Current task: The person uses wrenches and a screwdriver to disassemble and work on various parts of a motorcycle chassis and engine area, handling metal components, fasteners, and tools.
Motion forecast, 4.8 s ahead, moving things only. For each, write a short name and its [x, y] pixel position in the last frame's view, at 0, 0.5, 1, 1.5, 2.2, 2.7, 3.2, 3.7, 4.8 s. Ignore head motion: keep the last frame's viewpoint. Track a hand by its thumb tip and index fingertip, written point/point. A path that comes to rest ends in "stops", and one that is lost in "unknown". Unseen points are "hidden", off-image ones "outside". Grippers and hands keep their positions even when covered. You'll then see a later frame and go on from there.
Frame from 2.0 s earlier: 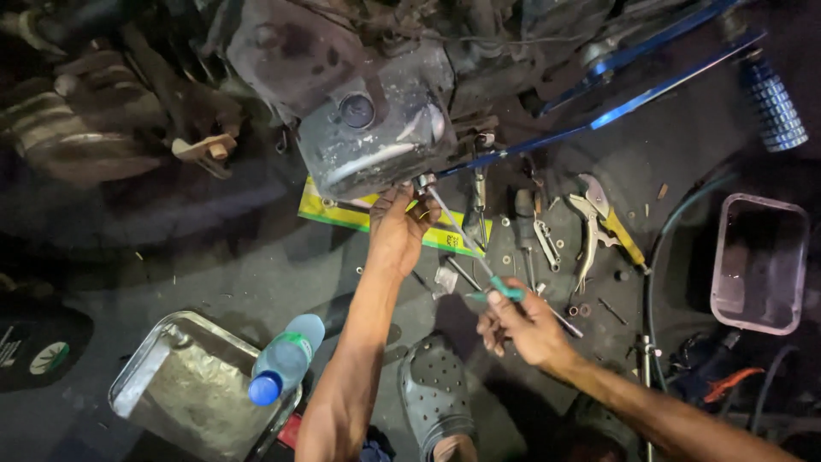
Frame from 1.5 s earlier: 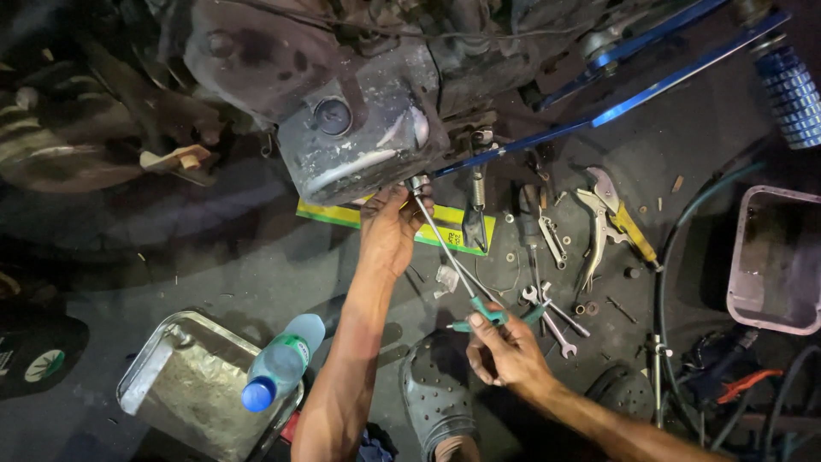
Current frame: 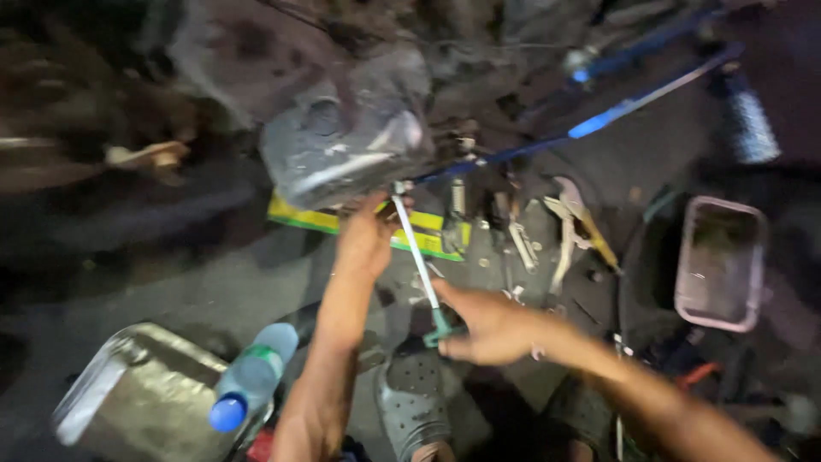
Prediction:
green T-handle hex wrench: [423, 276] [441, 281] [435, 284] [422, 286] [421, 284] [428, 287] [460, 340] stops
blue linkage rod: [494, 158] [498, 169] [497, 179] [503, 189] [519, 191] [527, 193] [524, 185] [541, 193] [487, 302]
left hand: [387, 196]/[391, 195] [389, 193]/[389, 198] [390, 189]/[385, 192] [393, 188]/[386, 184] [392, 185]/[380, 179] [392, 188]/[382, 185] [391, 196]/[386, 194] [391, 194]/[387, 195] [377, 279]/[374, 263]
right hand: [442, 350]/[423, 289] [431, 286]/[432, 281] [428, 278]/[405, 283] [415, 273]/[416, 282] [414, 264]/[405, 277] [415, 285]/[421, 279] [440, 292]/[442, 295] [517, 158]/[512, 164] [477, 258]/[482, 248]

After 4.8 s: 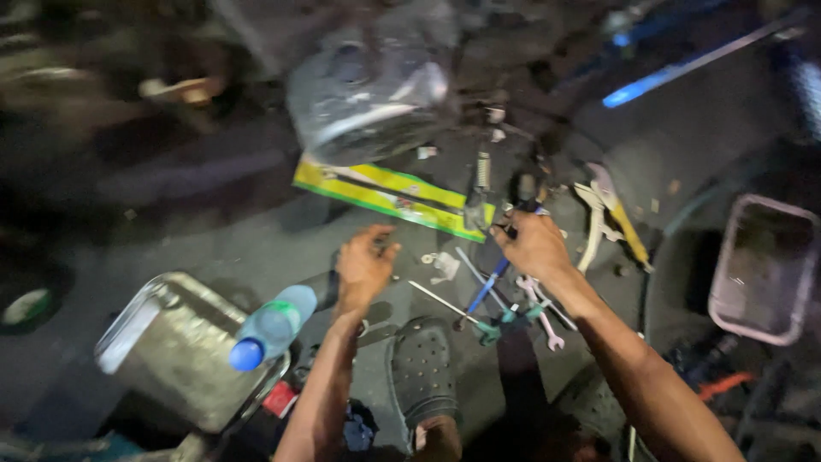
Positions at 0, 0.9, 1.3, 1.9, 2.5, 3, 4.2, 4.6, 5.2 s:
blue linkage rod: [500, 267] [523, 255] [523, 255] [562, 236] [538, 233] [538, 226] [523, 224] [523, 230] [522, 232]
yellow-green cardboard package: [391, 196] [474, 241] [502, 235] [524, 227] [516, 226] stops
black linkage rod with silver ends: [391, 194] [498, 223] [530, 219] [573, 211] [551, 215] stops
left hand: [394, 247]/[392, 231] [419, 254]/[418, 224] [452, 273]/[456, 271] [478, 270]/[482, 270] [478, 272]/[479, 274] stops
right hand: [496, 234]/[502, 225] [538, 243]/[515, 216] [537, 240]/[544, 238] [509, 252]/[509, 239] [504, 231]/[512, 226] stops

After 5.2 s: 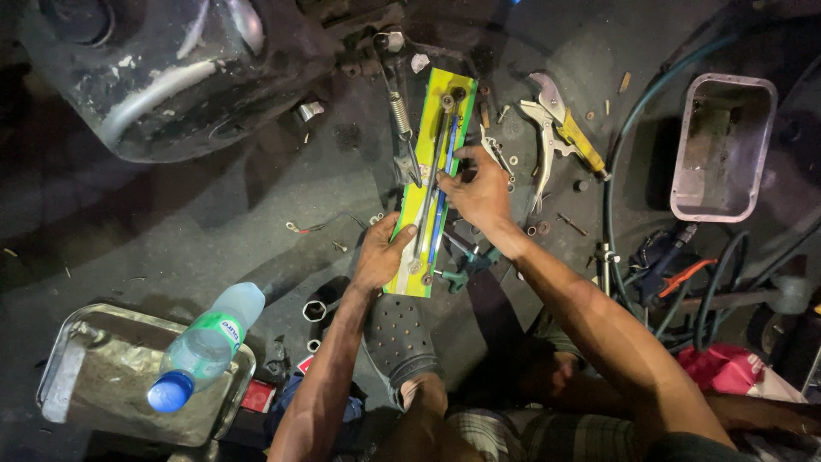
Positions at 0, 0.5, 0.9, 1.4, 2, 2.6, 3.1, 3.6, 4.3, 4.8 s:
blue linkage rod: [444, 187] [479, 199] [512, 170] stops
yellow-green cardboard package: [431, 182] [430, 184] [455, 199] [470, 216] [448, 226] [439, 209] [435, 198] [440, 205] [421, 222] [423, 218]
black linkage rod with silver ends: [431, 182] [432, 184] [453, 199] [462, 216] [449, 226] hidden hidden hidden hidden hidden
left hand: [422, 230]/[424, 231] [420, 231]/[423, 230] [430, 245]/[436, 242] [465, 231]/[446, 198] [450, 201]/[441, 179] [446, 203]/[443, 193] [444, 199]/[437, 187] [446, 204]/[436, 190] [432, 245]/[431, 250] [432, 244]/[437, 240]
right hand: [439, 177]/[455, 161] [463, 189]/[499, 155] [523, 98]/[521, 92] [540, 131]/[532, 129] [506, 147]/[491, 128] [454, 167]/[450, 135] [451, 158]/[448, 123] [442, 174]/[445, 133] [445, 229]/[438, 212] [444, 225]/[440, 215]

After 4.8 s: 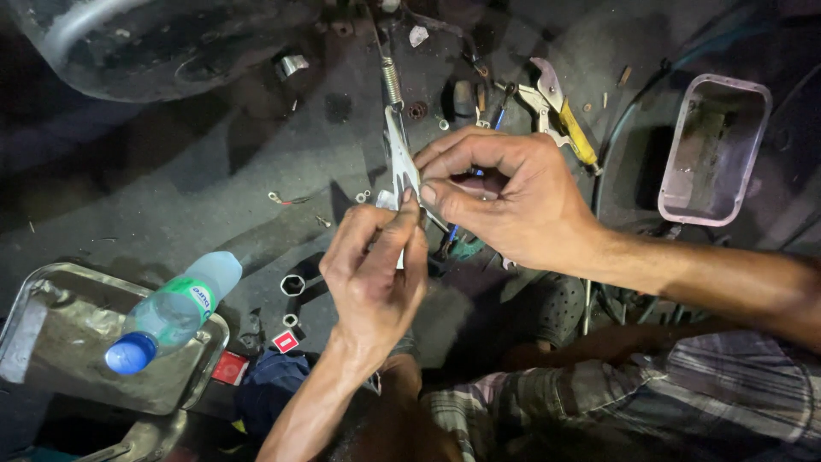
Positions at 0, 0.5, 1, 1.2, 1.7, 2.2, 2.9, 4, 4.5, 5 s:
yellow-green cardboard package: [403, 186] [408, 186] [428, 178] [423, 181] [426, 188] [428, 184] [409, 194] [415, 206] [439, 199] [420, 213]
left hand: [411, 214]/[416, 210] [413, 214]/[421, 205] [434, 224]/[439, 222] [440, 207]/[439, 183] [438, 208]/[439, 205] [421, 202]/[427, 197] [415, 197]/[420, 195] [412, 193]/[426, 203] [449, 218]/[419, 212] [437, 199]/[436, 203]
right hand: [424, 195]/[420, 184] [430, 193]/[426, 188] [449, 203]/[458, 191] [445, 202]/[455, 199] [449, 205]/[453, 202] [451, 204]/[449, 202] [435, 182]/[429, 181] [446, 188]/[445, 200] [470, 176]/[482, 205] [449, 203]/[449, 229]

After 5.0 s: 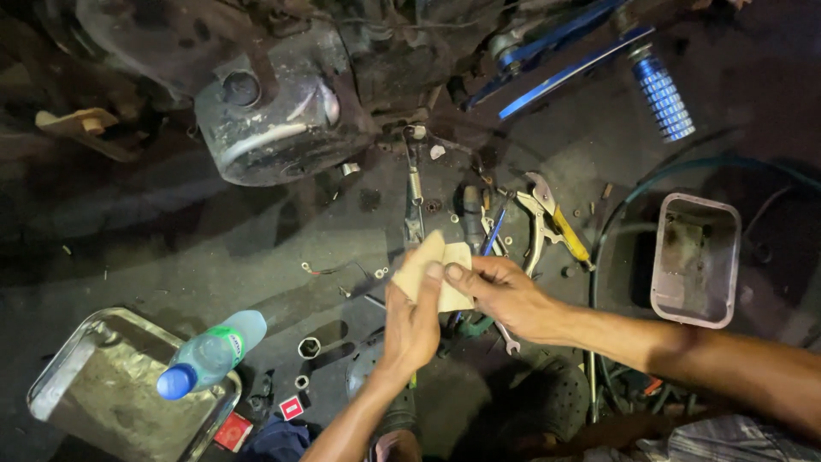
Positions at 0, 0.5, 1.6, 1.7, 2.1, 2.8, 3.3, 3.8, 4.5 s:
yellow-green cardboard package: [430, 280] [401, 291] [400, 285] [391, 278] [446, 287] [457, 271] [502, 324] [542, 283] [488, 332]
black linkage rod with silver ends: hidden hidden hidden [450, 269] [502, 233] [507, 229] [549, 250] [626, 209] [540, 233]
small torn cardboard piece with plastic film: hidden [444, 307] [590, 287] stops
left hand: [444, 267]/[443, 272] [383, 265]/[408, 257] [349, 246]/[390, 239] [344, 248]/[383, 244] [432, 259]/[433, 239] [472, 255]/[444, 232] [462, 344]/[457, 338] [436, 354]/[453, 277] [536, 221]/[537, 233]
right hand: [454, 275]/[453, 297] [450, 303]/[444, 317] [425, 296]/[432, 284] [432, 294]/[441, 280] [491, 252]/[488, 242] [503, 221]/[506, 211] [596, 175]/[597, 186] [706, 137]/[702, 139] [557, 179]/[549, 180]

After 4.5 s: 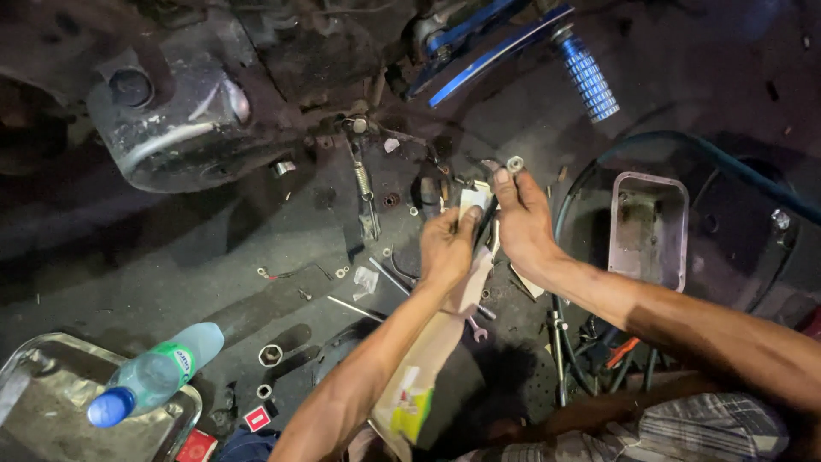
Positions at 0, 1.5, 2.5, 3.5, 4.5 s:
yellow-green cardboard package: [443, 327] [480, 327] [541, 340] [546, 300] [547, 292]
black linkage rod with silver ends: [486, 225] [573, 261] [601, 220] [629, 202] [588, 205]
left hand: [482, 213]/[485, 224] [457, 216]/[458, 221] [535, 313]/[526, 320] [478, 333]/[464, 336] [515, 293]/[527, 300]
right hand: [496, 170]/[491, 172] [682, 297]/[678, 261] [673, 105]/[660, 121] [735, 90]/[724, 106] [663, 121]/[657, 110]

